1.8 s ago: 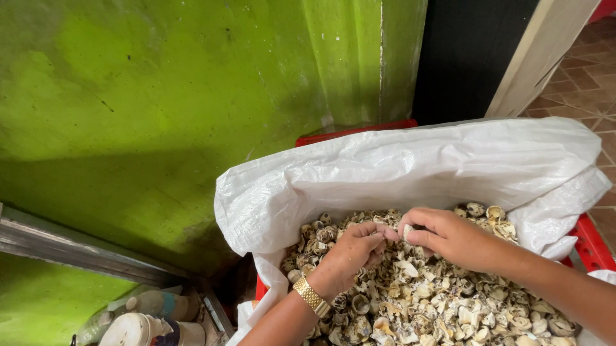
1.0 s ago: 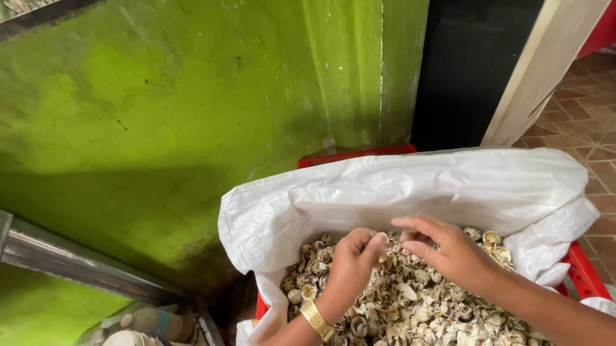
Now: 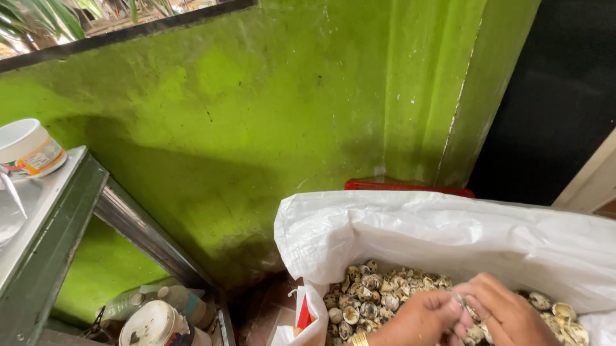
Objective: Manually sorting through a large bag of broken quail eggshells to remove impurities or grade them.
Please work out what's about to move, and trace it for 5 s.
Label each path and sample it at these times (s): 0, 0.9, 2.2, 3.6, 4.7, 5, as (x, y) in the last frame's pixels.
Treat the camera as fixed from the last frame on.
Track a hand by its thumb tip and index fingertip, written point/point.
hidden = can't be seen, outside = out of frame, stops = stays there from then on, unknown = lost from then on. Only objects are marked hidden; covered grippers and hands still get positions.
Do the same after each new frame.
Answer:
quail eggshell fragments: (462, 304) (447, 296) (422, 284) (431, 288) (417, 295) (422, 303)
left hand: (461, 307)/(468, 324) (449, 307)/(446, 310) (441, 287)/(442, 296) (434, 280)/(416, 301) (429, 288)/(434, 292) (429, 281)/(437, 293)
right hand: (468, 301)/(458, 299) (461, 312)/(443, 299) (468, 298)/(452, 285) (467, 299)/(462, 299) (470, 307)/(462, 300) (457, 324)/(446, 311)

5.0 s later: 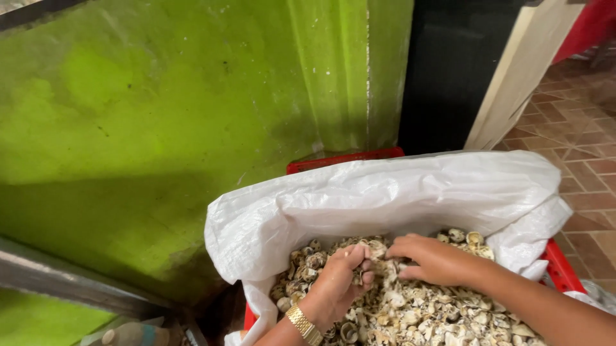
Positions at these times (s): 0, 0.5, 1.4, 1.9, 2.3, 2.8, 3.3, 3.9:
small quail eggshell piece: hidden hidden hidden hidden (394, 260) (387, 248) (378, 243) (382, 260)
left hand: (364, 244)/(373, 254) (356, 241)/(375, 243) (376, 258)/(390, 260) (380, 263)/(385, 265) (373, 250)/(382, 266) (388, 252)/(386, 249) (379, 245)/(375, 258) (384, 254)/(390, 253)
right hand: (397, 275)/(388, 266) (422, 259)/(417, 255) (416, 269)/(403, 263) (404, 270)/(400, 273) (396, 262)/(392, 271) (393, 258)/(380, 266) (387, 261)/(386, 267) (389, 260)/(377, 253)

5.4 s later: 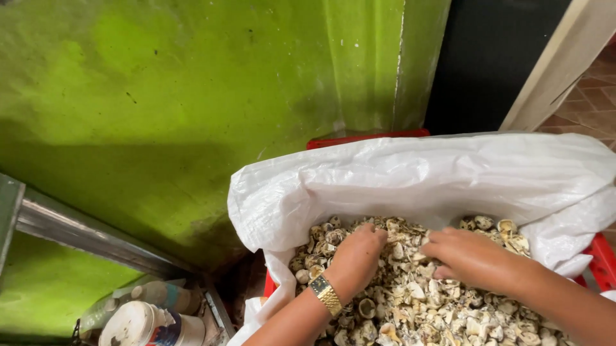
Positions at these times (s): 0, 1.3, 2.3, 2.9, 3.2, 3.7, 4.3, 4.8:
broken quail eggshell clump: hidden (409, 218) (403, 235) (409, 243) (415, 241) (411, 244) (395, 239) hidden
left hand: (369, 248)/(378, 256) (404, 244)/(410, 235) (404, 227)/(408, 241) (413, 239)/(409, 257) (413, 235)/(417, 264) (411, 249)/(423, 244) (395, 243)/(409, 238) (394, 223)/(407, 242)
right hand: (435, 278)/(420, 259) (420, 235)/(399, 236) (405, 250)/(395, 221) (408, 246)/(391, 220) (421, 243)/(412, 248) (424, 241)/(415, 245) (425, 232)/(416, 234) (423, 230)/(442, 245)

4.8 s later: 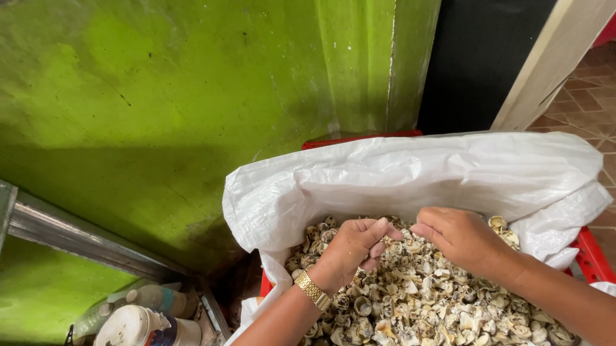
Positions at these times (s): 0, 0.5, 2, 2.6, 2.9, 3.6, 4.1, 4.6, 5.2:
speckled quail eggshell: hidden hidden hidden hidden hidden (414, 250) (414, 225) stops
left hand: (387, 222)/(400, 239) (381, 250)/(385, 253) (382, 237)/(388, 230) (401, 275)/(395, 263) (402, 278)/(398, 268) (406, 271)/(398, 253) (409, 243)/(406, 208) (413, 246)/(409, 211) (396, 233)/(397, 235)
right hand: (416, 228)/(434, 243) (418, 235)/(416, 239) (427, 228)/(412, 224) (427, 268)/(415, 253) (416, 267)/(406, 255) (416, 262)/(415, 260) (410, 237)/(395, 219) (406, 233)/(393, 223) (407, 236)/(398, 226)

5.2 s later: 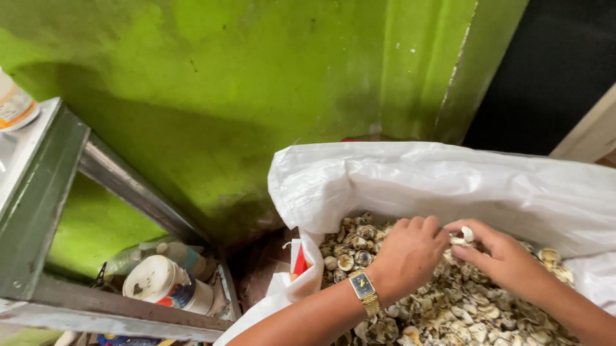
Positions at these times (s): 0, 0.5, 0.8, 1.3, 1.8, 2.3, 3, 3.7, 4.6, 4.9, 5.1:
speckled quail eggshell: (462, 236) (454, 241) (457, 250) (456, 231) (455, 245) (423, 239) (428, 234) (422, 224) (436, 226) (414, 226) (417, 227)
crumpled quail eggshell piece: hidden hidden hidden hidden hidden hidden (483, 254) (479, 253) (485, 243) (481, 223) (490, 246)
left hand: (441, 242)/(441, 245) (440, 239)/(433, 255) (438, 243)/(443, 247) (449, 242)/(450, 236) (442, 239)/(437, 255) (423, 224)/(434, 235) (432, 231)/(441, 240) (421, 224)/(432, 229) (440, 235)/(441, 235) (424, 232)/(435, 229) (425, 210)/(425, 225)
right hand: (453, 249)/(443, 236) (452, 253)/(461, 262) (449, 253)/(445, 254) (461, 252)/(449, 244) (463, 253)/(470, 262) (463, 243)/(455, 248) (465, 241)/(455, 243) (469, 241)/(458, 243) (476, 225)/(466, 242) (471, 238)/(459, 226) (476, 229)/(461, 237)

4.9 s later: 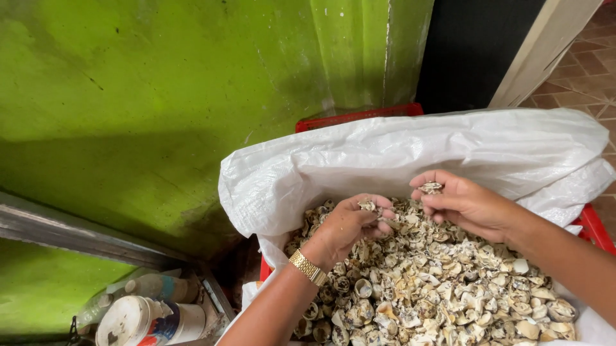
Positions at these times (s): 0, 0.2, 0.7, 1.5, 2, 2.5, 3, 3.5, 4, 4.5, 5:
crumpled quail eggshell piece: (430, 187) (442, 207) (437, 196) (395, 221) (391, 230) hidden hidden hidden hidden hidden hidden
left hand: (379, 210)/(389, 205) (373, 190)/(377, 205) (369, 202)/(379, 197) (385, 203)/(401, 222) (378, 195)/(410, 223) (380, 222)/(384, 218) (381, 233)/(387, 238) (388, 211)/(366, 229) (385, 212)/(370, 227) (406, 260)/(402, 235) (386, 238)/(382, 231)
right hand: (424, 205)/(412, 194) (426, 194)/(416, 205) (431, 219)/(420, 199) (403, 224)/(391, 212) (394, 228)/(397, 224) (413, 213)/(420, 223) (415, 211)/(416, 221) (413, 215)/(440, 230) (412, 219)/(436, 230) (419, 243)/(413, 234) (419, 250)/(408, 234)

